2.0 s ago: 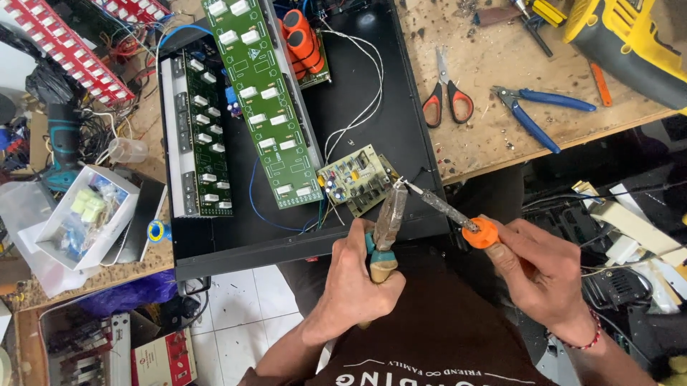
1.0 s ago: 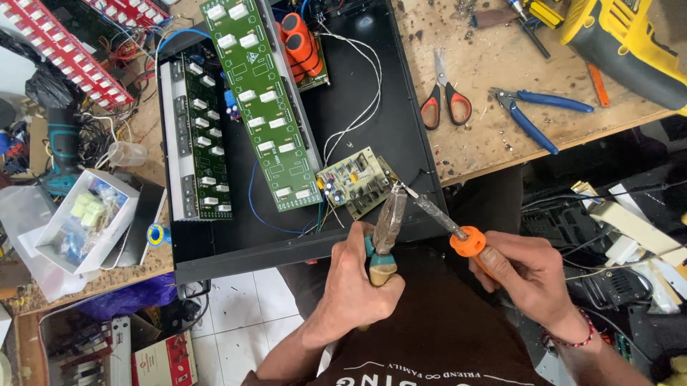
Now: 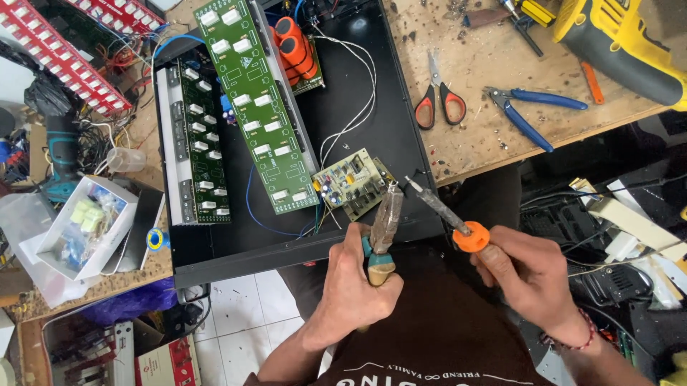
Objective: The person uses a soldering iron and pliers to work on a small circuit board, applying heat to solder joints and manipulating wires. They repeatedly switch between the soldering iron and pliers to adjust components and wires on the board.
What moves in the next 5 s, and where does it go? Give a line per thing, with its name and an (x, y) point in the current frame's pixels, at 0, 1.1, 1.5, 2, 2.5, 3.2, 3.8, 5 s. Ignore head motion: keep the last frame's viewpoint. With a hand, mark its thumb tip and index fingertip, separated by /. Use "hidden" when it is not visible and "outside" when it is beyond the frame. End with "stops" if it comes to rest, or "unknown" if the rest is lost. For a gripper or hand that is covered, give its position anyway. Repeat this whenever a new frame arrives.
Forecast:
orange-handled soldering iron: (465, 232) (467, 232) (483, 227) (551, 224) (628, 174) (621, 201) (590, 206) (494, 237)
pliers with teal and tan handles: (381, 250) (383, 250) (384, 250) (374, 260) (351, 259) (346, 257) (346, 257) (380, 257)
left hand: (386, 273)/(377, 251) (387, 273)/(374, 252) (386, 273)/(369, 257) (364, 271)/(342, 231) (356, 272)/(334, 234) (354, 274)/(331, 232) (355, 274)/(332, 234) (375, 271)/(357, 253)
right hand: (487, 249)/(471, 257) (481, 250)/(483, 230) (497, 242)/(506, 229) (548, 235)/(566, 250) (630, 201)/(630, 186) (624, 227)/(636, 209) (601, 222)/(576, 243) (514, 246)/(515, 235)

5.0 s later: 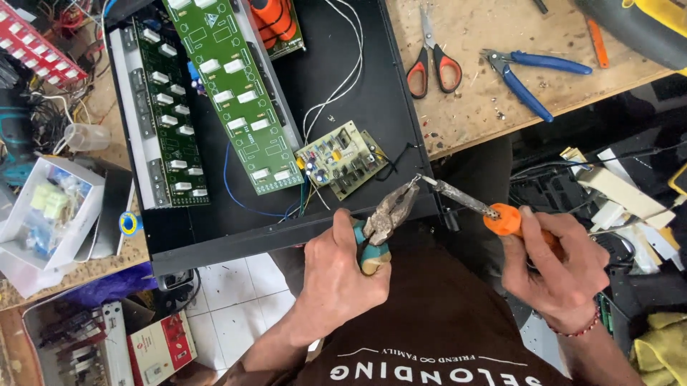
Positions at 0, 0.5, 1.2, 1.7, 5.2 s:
pliers with teal and tan handles: (375, 240) (373, 241) (365, 235) (366, 235) (315, 117)
small beige circuit board: (333, 154) (333, 154) (333, 154) (333, 154) (340, 129)
left hand: (370, 254)/(351, 237) (368, 259)/(352, 242) (364, 262)/(348, 243) (365, 259)/(349, 243) (314, 127)/(326, 125)
right hand: (516, 226)/(519, 215) (508, 230)/(511, 216) (509, 222)/(514, 207) (502, 220)/(514, 203) (566, 23)/outside

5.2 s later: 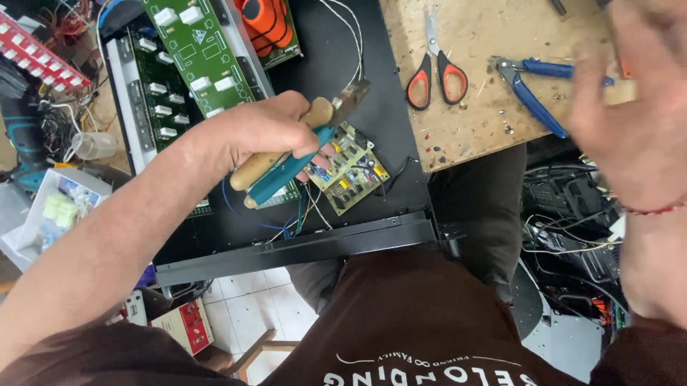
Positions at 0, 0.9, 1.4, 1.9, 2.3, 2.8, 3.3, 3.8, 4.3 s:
pliers with teal and tan handles: (306, 142) (442, 185) (583, 205) (548, 204) (546, 203) (546, 207) (482, 228) (483, 246) (480, 252)
small beige circuit board: (333, 152) (302, 176) (338, 156) (319, 116) (304, 82) stops
left hand: (303, 154)/(318, 147) (395, 169)/(444, 113) (332, 180)/(347, 117) unknown
right hand: (582, 41)/(603, 16) (395, 223)/(425, 111) (557, 208)/(557, 175) (521, 225)/(526, 193) (506, 231)/(515, 215) (504, 244)/(527, 263) (482, 274)/(494, 249) (482, 293)/(487, 265) (476, 301)/(474, 280)

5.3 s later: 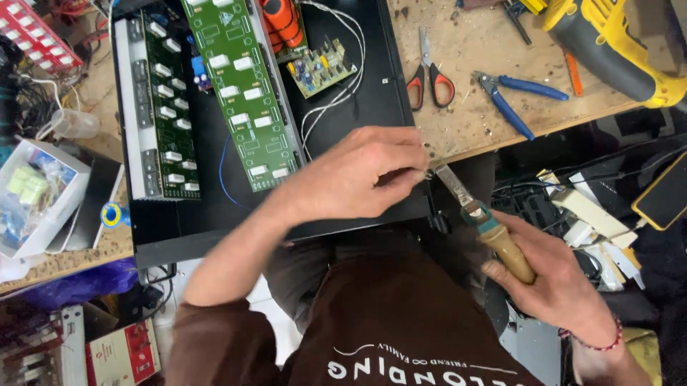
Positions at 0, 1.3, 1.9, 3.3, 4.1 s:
pliers with teal and tan handles: (483, 222) (471, 244) (455, 252) (448, 251) (471, 238)
left hand: (415, 169)/(408, 183) (421, 197)/(398, 200) (401, 189)/(405, 210) (400, 185)/(398, 210) (380, 154)/(373, 172)
right hand: (486, 268)/(484, 234) (470, 280)/(477, 264) (448, 275)/(454, 265) (444, 280)/(446, 262) (461, 277)/(459, 260)

